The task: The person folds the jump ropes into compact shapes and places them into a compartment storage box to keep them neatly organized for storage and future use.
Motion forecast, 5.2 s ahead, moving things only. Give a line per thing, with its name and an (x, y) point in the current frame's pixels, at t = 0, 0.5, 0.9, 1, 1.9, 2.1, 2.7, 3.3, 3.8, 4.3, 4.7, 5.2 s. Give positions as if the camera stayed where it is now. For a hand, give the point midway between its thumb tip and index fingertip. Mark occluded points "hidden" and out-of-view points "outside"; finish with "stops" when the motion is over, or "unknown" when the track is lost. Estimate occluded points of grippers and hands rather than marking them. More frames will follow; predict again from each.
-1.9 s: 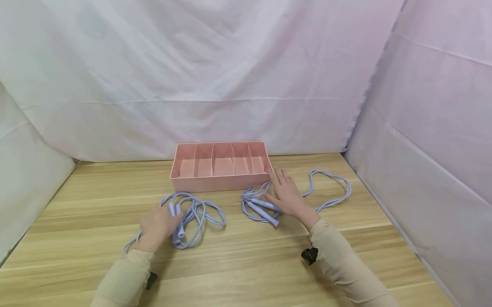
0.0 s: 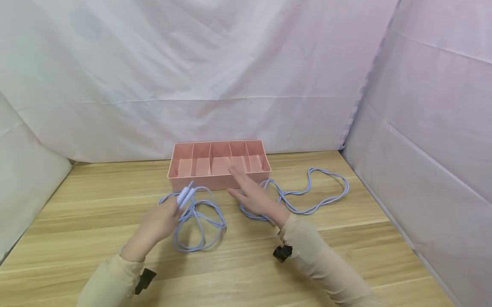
light blue jump rope: (188, 207) (196, 200) (196, 201) (195, 201) (188, 196) (184, 192) (185, 189) (196, 201) (199, 203) (203, 204) (203, 202) (198, 194)
left hand: (179, 213) (191, 208) (194, 210) (194, 210) (189, 201) (184, 192) (184, 191) (192, 203) (195, 204) (197, 206) (199, 208) (196, 199)
right hand: (229, 179) (212, 183) (212, 184) (212, 182) (209, 183) (208, 184) (202, 209) (197, 209) (198, 199) (197, 197) (196, 189) (200, 190)

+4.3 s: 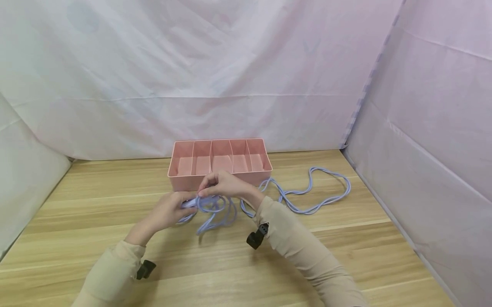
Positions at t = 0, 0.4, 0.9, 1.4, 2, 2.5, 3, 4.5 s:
light blue jump rope: (204, 204) (204, 201) (199, 193) (202, 196) (202, 194) (201, 195) (193, 186) (194, 190)
left hand: (198, 206) (200, 208) (196, 199) (199, 202) (197, 205) (199, 205) (189, 195) (181, 195)
right hand: (198, 196) (197, 188) (201, 190) (198, 189) (204, 183) (201, 186) (205, 193) (204, 195)

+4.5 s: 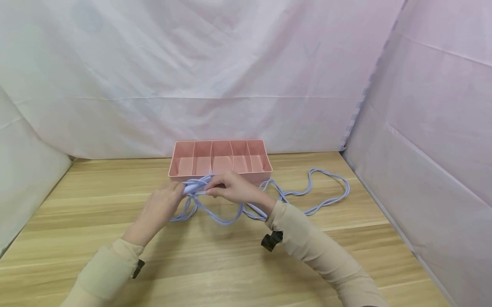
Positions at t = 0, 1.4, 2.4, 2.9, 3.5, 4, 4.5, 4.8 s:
light blue jump rope: (195, 189) (202, 183) (158, 162) (153, 163) (178, 178) (201, 198) (209, 212) (212, 218)
left hand: (182, 194) (194, 190) (157, 172) (151, 173) (166, 188) (183, 201) (192, 209) (193, 211)
right hand: (205, 195) (203, 179) (202, 192) (197, 207) (194, 202) (199, 178) (207, 174) (210, 178)

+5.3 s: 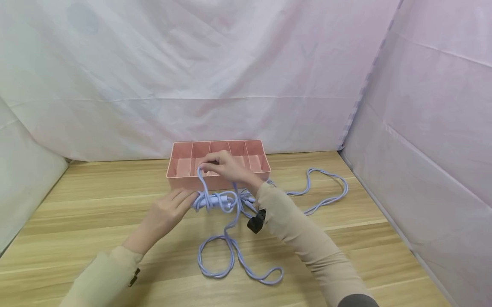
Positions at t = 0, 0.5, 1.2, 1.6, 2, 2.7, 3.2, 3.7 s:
light blue jump rope: (211, 201) (201, 181) (184, 165) (177, 161) (161, 153) (163, 160) (186, 184) (201, 200)
left hand: (192, 198) (185, 183) (164, 172) (157, 168) (143, 162) (143, 170) (166, 190) (180, 198)

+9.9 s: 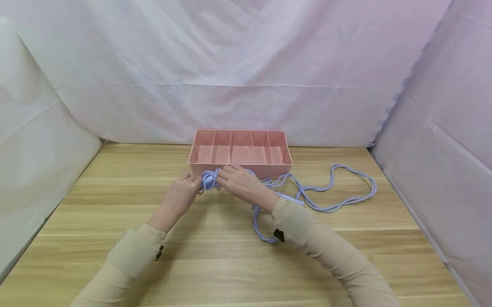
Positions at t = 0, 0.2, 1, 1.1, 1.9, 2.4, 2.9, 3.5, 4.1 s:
light blue jump rope: (210, 180) (211, 181) (214, 187) (214, 188) (220, 199) (227, 207) (223, 194) (219, 185) (202, 165)
left hand: (197, 185) (199, 186) (207, 189) (207, 189) (205, 197) (213, 208) (211, 203) (210, 194) (194, 175)
right hand: (220, 181) (220, 183) (218, 186) (219, 186) (217, 196) (219, 195) (216, 183) (218, 180) (221, 182)

